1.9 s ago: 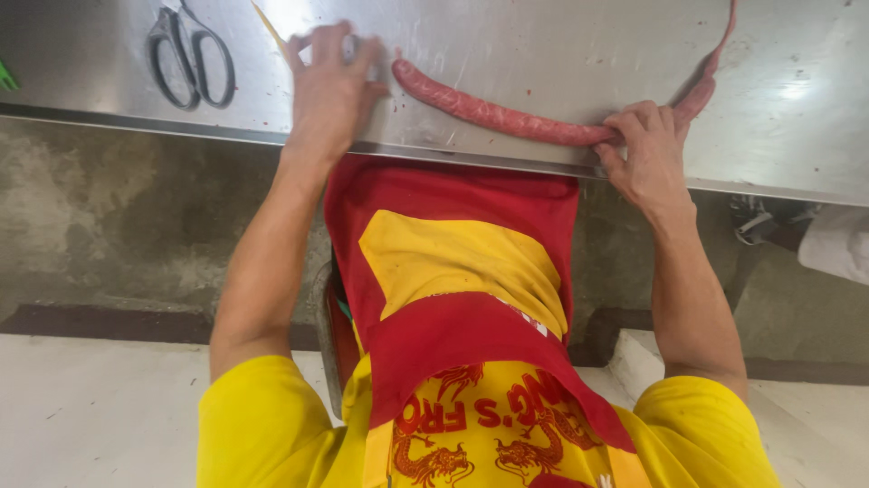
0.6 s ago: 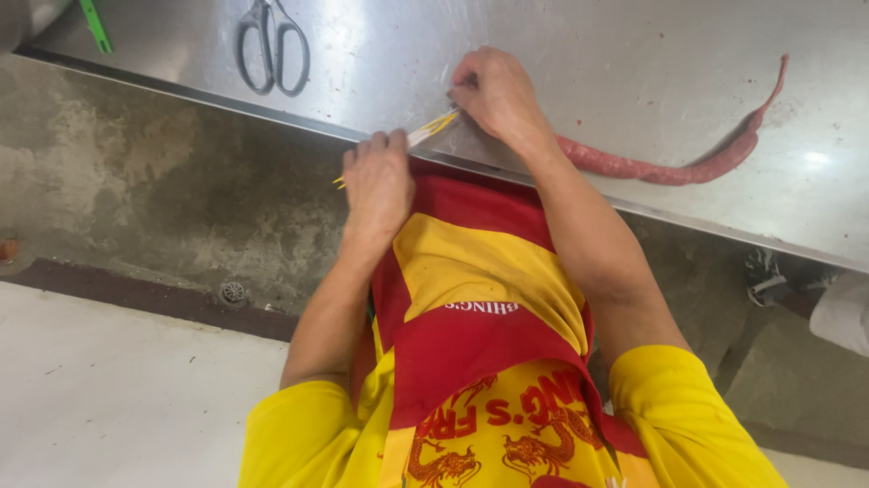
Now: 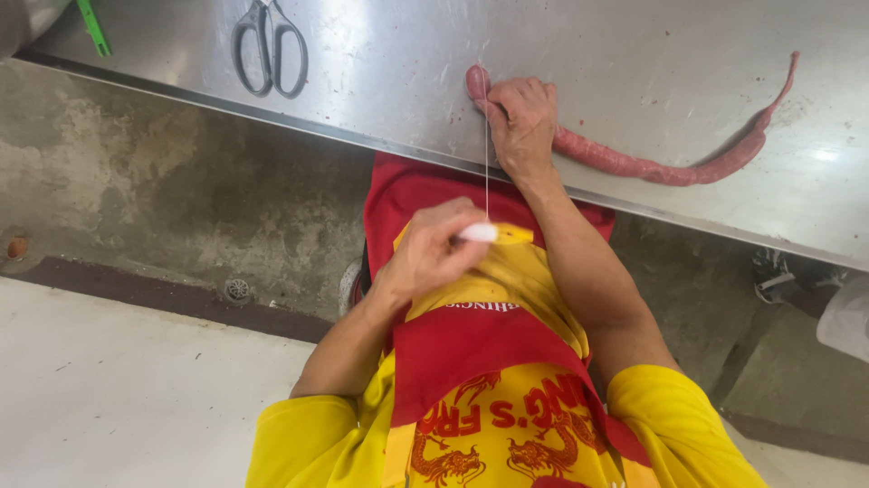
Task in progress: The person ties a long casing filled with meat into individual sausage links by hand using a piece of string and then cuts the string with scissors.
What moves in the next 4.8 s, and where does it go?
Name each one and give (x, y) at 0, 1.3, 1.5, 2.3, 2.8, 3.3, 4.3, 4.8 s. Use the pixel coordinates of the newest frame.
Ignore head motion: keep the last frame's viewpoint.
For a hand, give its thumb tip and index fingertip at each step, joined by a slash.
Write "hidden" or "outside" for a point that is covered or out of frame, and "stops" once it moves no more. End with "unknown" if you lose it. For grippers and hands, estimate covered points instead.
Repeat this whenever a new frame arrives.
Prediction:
long meat-filled sausage casing: (625, 164) (658, 164) (640, 163) (632, 155) (650, 150) (601, 150) (598, 144) (594, 137)
yellow netting needle wound with white string: (475, 233) (692, 116) (440, 78) (434, 338) (363, 95) (663, 72) (417, 201) (305, 118)
left hand: (479, 221)/(483, 204) (629, 157)/(645, 114) (437, 96)/(439, 52) (476, 320)/(491, 298) (360, 142)/(368, 121) (615, 88)/(624, 67) (466, 194)/(477, 186) (322, 155)/(348, 98)
right hand: (478, 103)/(490, 99) (510, 158)/(516, 115) (522, 143)/(523, 107) (495, 115)/(513, 111) (546, 79)/(554, 71) (496, 148)/(495, 124) (487, 123)/(505, 121) (487, 95)/(498, 90)

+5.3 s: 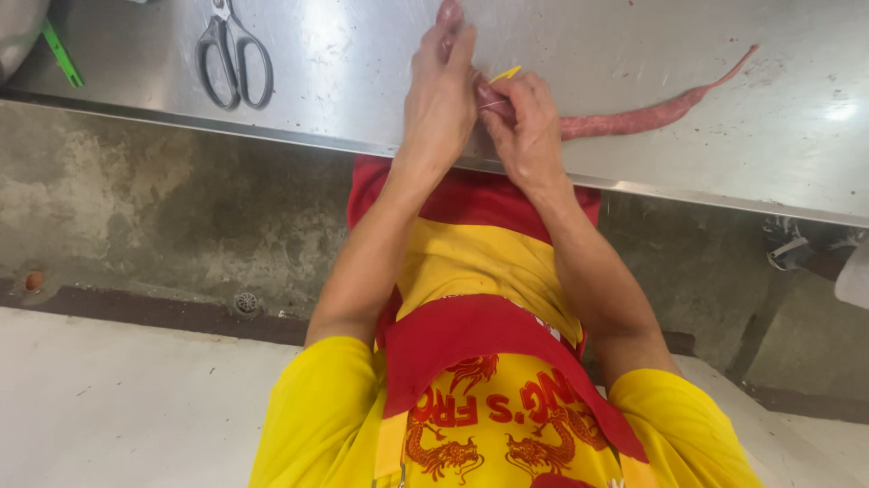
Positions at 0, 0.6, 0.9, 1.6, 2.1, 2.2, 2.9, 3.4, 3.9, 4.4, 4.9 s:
long meat-filled sausage casing: (568, 126) (560, 135) (565, 130) (553, 130) (553, 124) (552, 130) (541, 121) (545, 133) (508, 135) (491, 118) (490, 111)
yellow netting needle wound with white string: (468, 95) (516, 56) (459, 115) (457, 111) (433, 238) (364, 170) (405, 176) (555, 33) (358, 75) (484, 132) (289, 433)
left hand: (475, 88)/(471, 45) (508, 70)/(510, 60) (467, 108)/(463, 91) (459, 117)/(470, 116) (445, 241)/(463, 229) (385, 188)/(405, 171) (398, 186)/(384, 160) (534, 51)/(523, 35) (353, 96)/(363, 74) (473, 132)/(478, 113) (333, 457)/(383, 445)
right hand: (485, 118)/(491, 91) (479, 145)/(479, 107) (487, 133)/(481, 116) (470, 126)/(487, 122) (461, 124)/(476, 120) (463, 113)/(477, 109) (505, 120)/(517, 95) (480, 143)/(487, 106) (491, 141)/(491, 106) (468, 115)/(486, 101) (463, 109)/(479, 98)

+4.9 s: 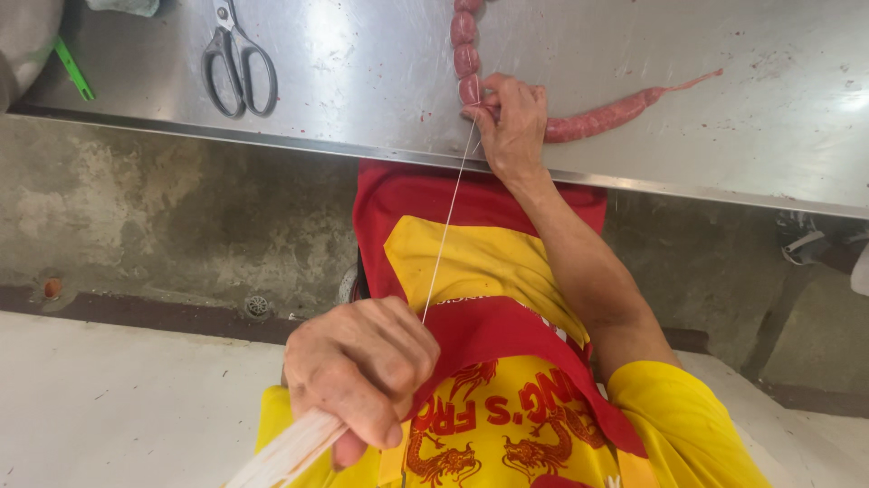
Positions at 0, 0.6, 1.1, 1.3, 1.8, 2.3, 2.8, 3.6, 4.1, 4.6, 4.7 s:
long meat-filled sausage casing: (492, 113) (506, 111) (491, 109) (500, 116) (482, 107) (481, 111) (476, 101) (508, 81) (476, 101) (490, 93) (473, 94)
yellow netting needle wound with white string: (292, 450) (323, 147) (551, 53) (596, 32) (474, 111) (424, 122) (314, 352) (344, 228) (450, 101) (59, 185) (109, 172)
left hand: (335, 474)/(386, 460) (333, 170)/(323, 126) (537, 77)/(525, 49) (585, 57)/(573, 52) (452, 108)/(455, 86) (450, 146)/(458, 137) (349, 384)/(379, 351) (351, 237)/(351, 225) (449, 122)/(446, 90) (78, 161)/(119, 158) (181, 199)/(197, 195)
right hand: (464, 111)/(480, 100) (508, 114)/(522, 86) (487, 138)/(495, 93) (495, 145)/(497, 105) (494, 132)/(486, 111) (471, 123)/(495, 114) (470, 118)/(484, 106) (514, 88)/(514, 98) (495, 119)/(500, 104) (490, 108)/(491, 111) (490, 98)/(493, 107)

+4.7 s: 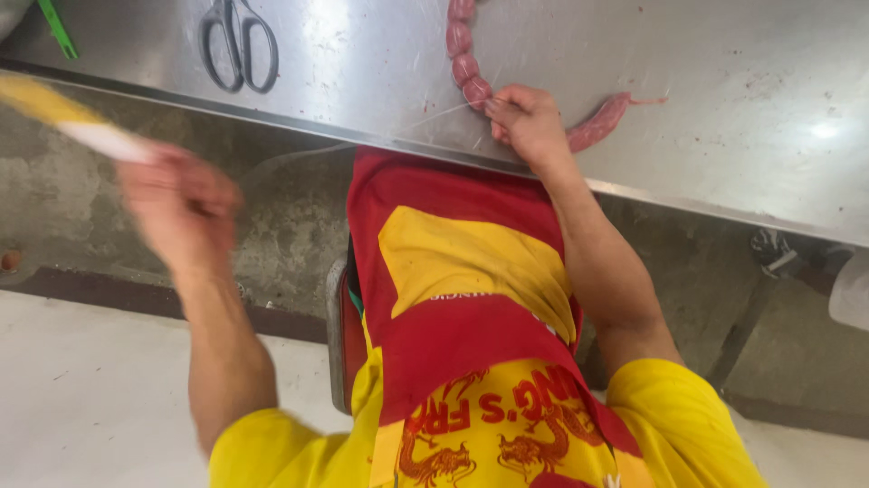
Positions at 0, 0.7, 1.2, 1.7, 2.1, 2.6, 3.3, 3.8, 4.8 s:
long meat-filled sausage casing: (481, 96) (480, 99) (505, 89) (489, 93) (471, 110) (491, 93) (504, 77) (496, 73) (495, 67)
yellow netting needle wound with white string: (102, 138) (507, 69) (150, 165) (453, 133) (497, 156) (78, 96) (360, 50) stops
gray-handled scissors: (234, 22) (234, 22) (234, 22) (234, 22) (234, 22) (234, 22) (256, 36) (375, 96) (377, 88)
left hand: (176, 174)/(192, 171) (503, 104)/(500, 66) (356, 145)/(356, 149) (436, 153)/(441, 135) (495, 170)/(498, 137) (87, 73)/(173, 117) (259, 62)/(210, 14) (383, 120)/(384, 96) (383, 108)/(392, 93)
right hand: (497, 102)/(499, 111) (497, 116)/(489, 110) (492, 116)/(506, 112) (522, 125)/(538, 81) (503, 120)/(488, 127) (485, 112)/(500, 114) outside/(498, 4) outside outside

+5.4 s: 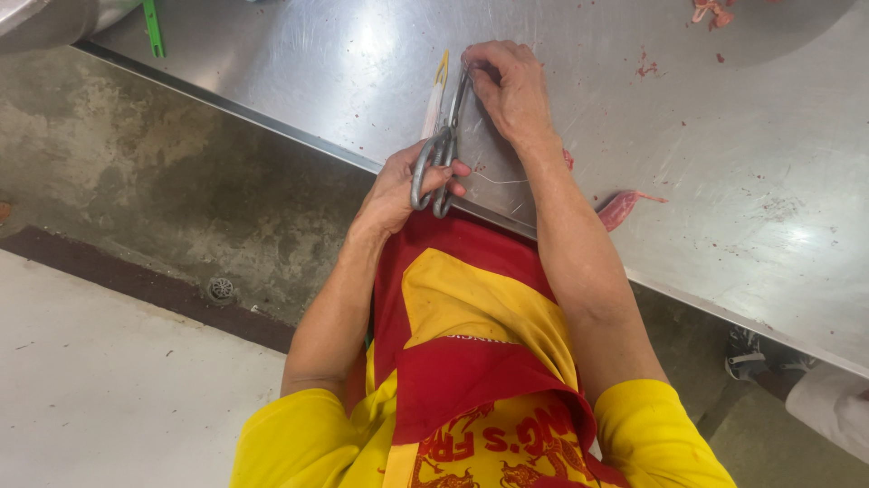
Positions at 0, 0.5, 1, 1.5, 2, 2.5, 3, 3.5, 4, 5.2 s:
long meat-filled sausage casing: (563, 159) (564, 160) (565, 161) (564, 160) (566, 159) (547, 159) (542, 147) (535, 146) (532, 145) (556, 161)
gray-handled scissors: (443, 146) (443, 145) (444, 145) (445, 143) (451, 139) (433, 159) (470, 202) (477, 198) (477, 195) (457, 197)
left hand: (450, 171)/(454, 154) (446, 172)/(453, 151) (447, 170)/(453, 149) (449, 167)/(456, 149) (455, 164)/(462, 145) (438, 180)/(444, 156) (467, 229)/(475, 191) (477, 225)/(484, 189) (478, 223)/(488, 192) (457, 230)/(460, 192)
right hand: (477, 74)/(471, 57) (476, 74)/(472, 58) (478, 74)/(472, 56) (478, 75)/(472, 57) (480, 74)/(473, 57) (517, 76)/(520, 38) (515, 146)/(522, 120) (514, 140)/(515, 124) (516, 139)/(515, 125) (551, 167)/(566, 126)

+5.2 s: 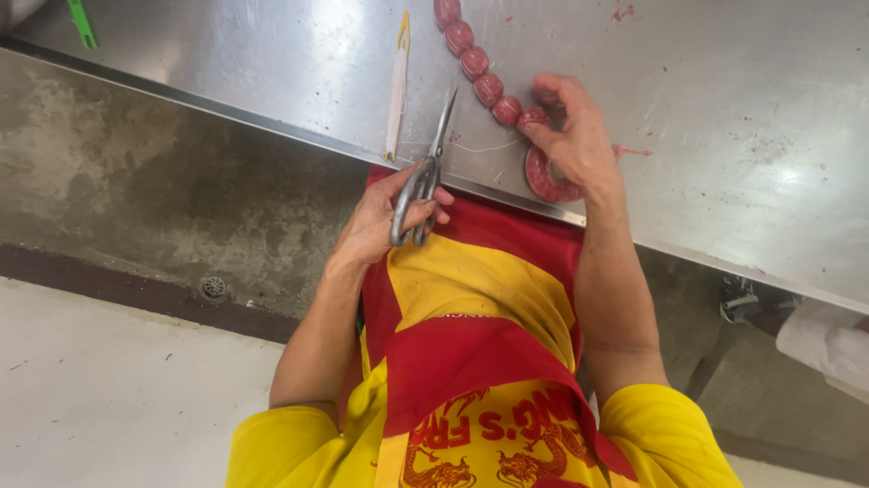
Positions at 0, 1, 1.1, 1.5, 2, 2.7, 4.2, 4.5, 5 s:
long meat-filled sausage casing: (530, 119) (513, 107) (515, 107) (516, 109) (517, 109) (521, 109) (482, 91) (484, 91) (493, 100)
yellow netting needle wound with white string: (398, 88) (398, 88) (398, 88) (398, 88) (398, 88) (398, 88) (398, 88) (402, 83) (463, 170)
gray-handled scissors: (429, 169) (460, 174) (461, 171) (462, 169) (462, 171) (466, 167) (307, 74) (261, 17) (261, 17)
left hand: (432, 204)/(433, 163) (463, 205)/(467, 163) (463, 202)/(466, 162) (464, 201)/(465, 156) (463, 203)/(464, 157) (465, 199)/(465, 151) (312, 108)/(279, 63) (411, 117)/(369, 70) (407, 177)/(411, 152)
right hand: (527, 126)/(539, 80) (496, 104)/(502, 83) (496, 104)/(500, 80) (497, 103)/(498, 88) (501, 100)/(502, 85) (502, 99)/(503, 86) (548, 192)/(561, 154) (526, 178)/(541, 139) (516, 130)/(508, 132)

